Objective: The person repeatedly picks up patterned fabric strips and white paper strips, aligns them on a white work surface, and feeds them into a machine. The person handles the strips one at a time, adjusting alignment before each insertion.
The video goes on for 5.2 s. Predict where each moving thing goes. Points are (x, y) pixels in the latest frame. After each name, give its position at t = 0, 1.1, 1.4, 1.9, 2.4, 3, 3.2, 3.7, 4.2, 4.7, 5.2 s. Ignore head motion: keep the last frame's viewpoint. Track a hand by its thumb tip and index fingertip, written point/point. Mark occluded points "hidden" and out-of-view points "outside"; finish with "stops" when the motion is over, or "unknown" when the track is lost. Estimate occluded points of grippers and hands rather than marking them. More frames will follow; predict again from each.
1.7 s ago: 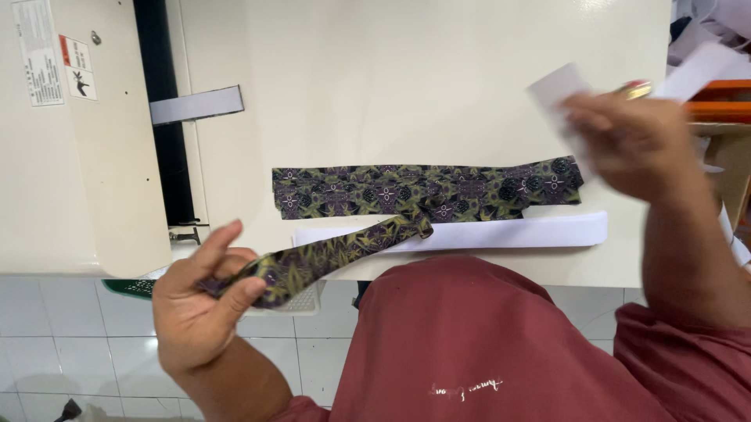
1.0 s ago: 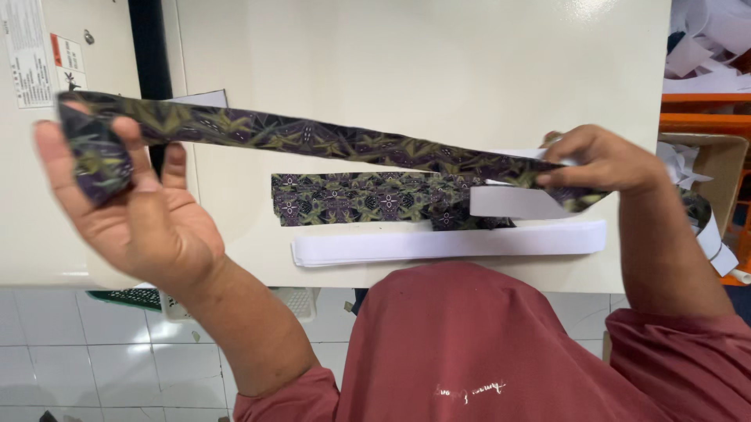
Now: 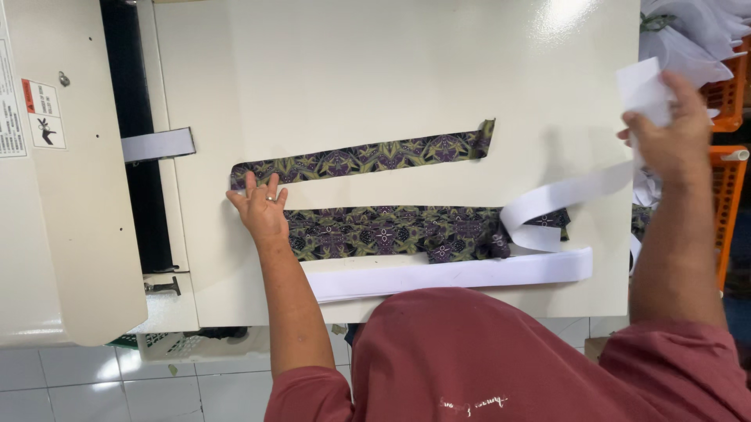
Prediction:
purple and green patterned fabric strip: (370, 158) (369, 153) (369, 153) (369, 153) (369, 153) (369, 153) (369, 153) (369, 153) (369, 153) (390, 147) (404, 145)
white paper strip: (569, 191) (341, 184) (392, 238) (240, 251) (276, 170) (360, 205) (350, 211) (339, 206) (328, 203) (343, 200) (400, 168)
left hand: (262, 188)/(227, 191) (289, 240)/(292, 239) (305, 235)/(306, 231) (4, 388)/(30, 354) (104, 226)/(121, 213) (425, 307)/(429, 302) (425, 288)/(428, 281) (406, 256)/(405, 253) (297, 220)/(297, 222) (287, 179)/(281, 185) (265, 177)/(260, 179)
right hand: (628, 117)/(650, 88) (438, 260)/(424, 227) (412, 268)/(407, 249) (424, 153)/(427, 150) (414, 124)/(415, 125) (425, 171)/(432, 167) (426, 175)/(433, 171) (428, 172)/(436, 169) (426, 175)/(436, 172) (443, 168)/(448, 168) (520, 140)/(525, 147)

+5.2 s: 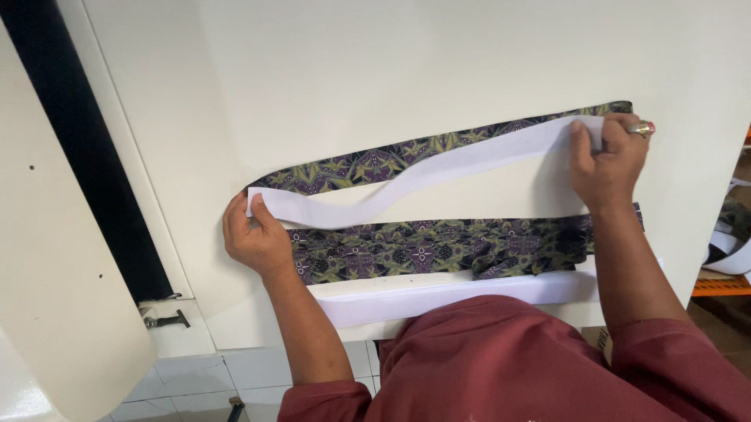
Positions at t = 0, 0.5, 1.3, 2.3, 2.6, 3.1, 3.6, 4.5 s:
purple and green patterned fabric strip: (428, 148) (453, 168) (455, 173) (449, 170) (449, 171) (450, 140) (444, 141) (384, 159)
white paper strip: (422, 176) (455, 156) (457, 162) (456, 159) (458, 160) (461, 162) (454, 162) (380, 146)
left hand: (254, 194)/(249, 197) (263, 187)/(249, 200) (266, 184)/(246, 199) (257, 181)/(245, 198) (257, 182)/(244, 199) (257, 181)/(244, 200) (253, 183)/(243, 195) (326, 157)/(265, 155)
right hand: (579, 130)/(585, 139) (620, 129)/(625, 139) (627, 133)/(628, 136) (616, 113)/(623, 119) (610, 117)/(625, 117) (622, 122)/(632, 110) (611, 125)/(631, 100) (630, 132)/(641, 128)

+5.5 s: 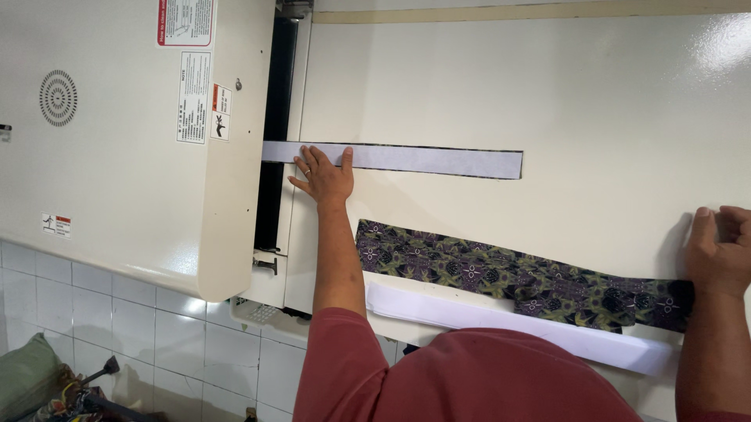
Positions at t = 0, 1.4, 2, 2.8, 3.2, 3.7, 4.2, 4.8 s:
purple and green patterned fabric strip: (387, 170) (334, 136) stops
white paper strip: (387, 158) (338, 126) stops
purple and green patterned fabric strip: outside outside outside (732, 346) (676, 320) (671, 311) (623, 279) (601, 272)
white paper strip: hidden outside outside (581, 313) (551, 314) (547, 321) (548, 287) (534, 281)
left hand: (350, 150)/(310, 147) (377, 233)/(342, 208) (487, 287)/(474, 250) (506, 305)/(506, 300) (484, 321)/(490, 331) (488, 326)/(491, 333) (516, 320)/(516, 326) (520, 324)/(512, 325)
right hand: (705, 226)/(717, 220) outside outside (582, 348)/(586, 288) (567, 299)/(555, 291) (557, 300)/(546, 282) (533, 333)/(534, 323) (535, 323)/(533, 312)

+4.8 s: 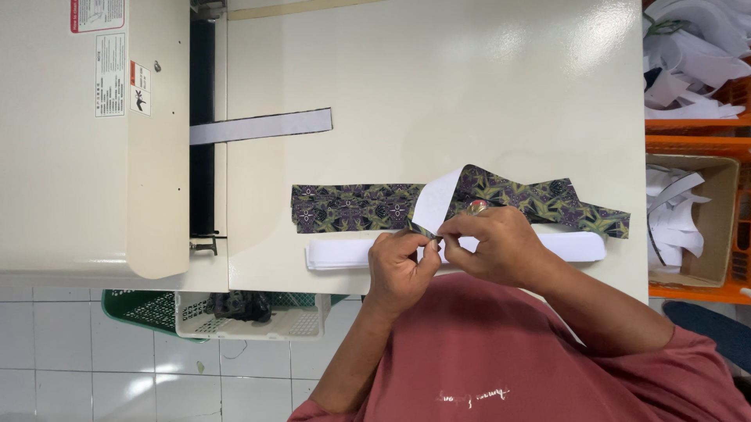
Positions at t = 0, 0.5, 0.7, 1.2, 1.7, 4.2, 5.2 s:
purple and green patterned fabric strip: (493, 188) (497, 186) (506, 192) (465, 233) (474, 213) (272, 305) (323, 185)
white paper strip: (437, 199) (446, 196) (449, 202) (479, 221) (603, 145) hidden (492, 170)
left hand: (436, 244)/(431, 248) (431, 252)/(431, 240) (436, 243)/(441, 239) (431, 248)/(433, 260) (374, 262)/(387, 253) (204, 311)/(181, 307) (210, 109)/(148, 69)
right hand: (448, 240)/(444, 230) (461, 230)/(457, 223) (449, 245)/(446, 234) (480, 190)/(478, 198) (704, 107)/(677, 127) unknown

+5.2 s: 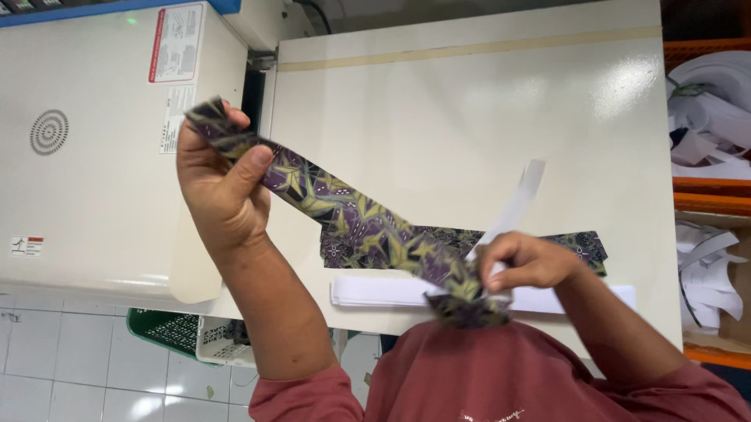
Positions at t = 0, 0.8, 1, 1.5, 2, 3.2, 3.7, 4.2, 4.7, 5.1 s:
purple and green patterned fabric strip: (358, 219) (498, 179) (458, 178) (426, 183) (408, 179) (445, 180) (445, 196) (445, 204) (438, 197) (445, 198)
white paper strip: (510, 213) (621, 220) (630, 217) outside (538, 196) (451, 195) (430, 176) (447, 195) (441, 191) (447, 193)
left hand: (271, 152)/(227, 120) (375, 187)/(365, 190) (365, 187)/(352, 191) (339, 191)/(328, 193) (346, 199)/(345, 203) (335, 197)/(329, 206) stops
right hand: (492, 286)/(490, 289) (662, 166)/(677, 158) (709, 165)/(732, 156) (731, 166)/(730, 168) (427, 207)/(412, 182) (524, 205)/(535, 195) (457, 179)/(468, 179) (533, 191)/(553, 190) (519, 192)/(524, 187) (555, 183)/(565, 186)

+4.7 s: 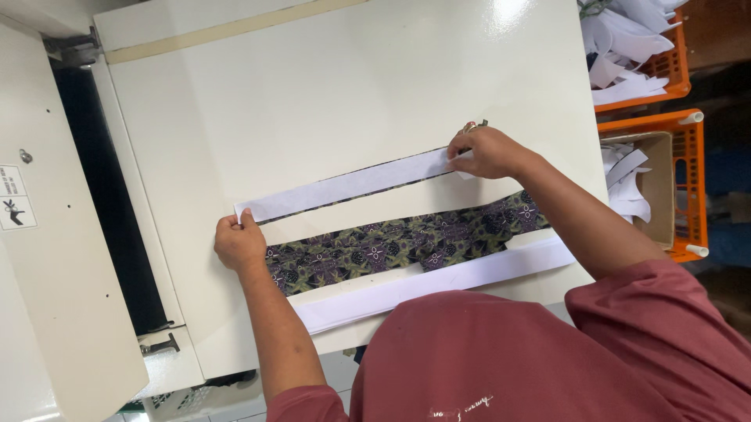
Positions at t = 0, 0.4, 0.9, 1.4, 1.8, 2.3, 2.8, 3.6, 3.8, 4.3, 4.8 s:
purple and green patterned fabric strip: (370, 193) (377, 191) (392, 166) (395, 167) (396, 165) (388, 168) (378, 171) (388, 166) stops
right hand: (452, 166)/(455, 158) (484, 146)/(491, 144) (493, 141)/(515, 142) (511, 144)/(520, 138) (526, 143)/(514, 146) (506, 156)/(515, 145) (483, 149)/(486, 147) (492, 155)/(495, 154) (510, 146)/(514, 147) (510, 157)/(523, 155) (513, 147)/(525, 150)

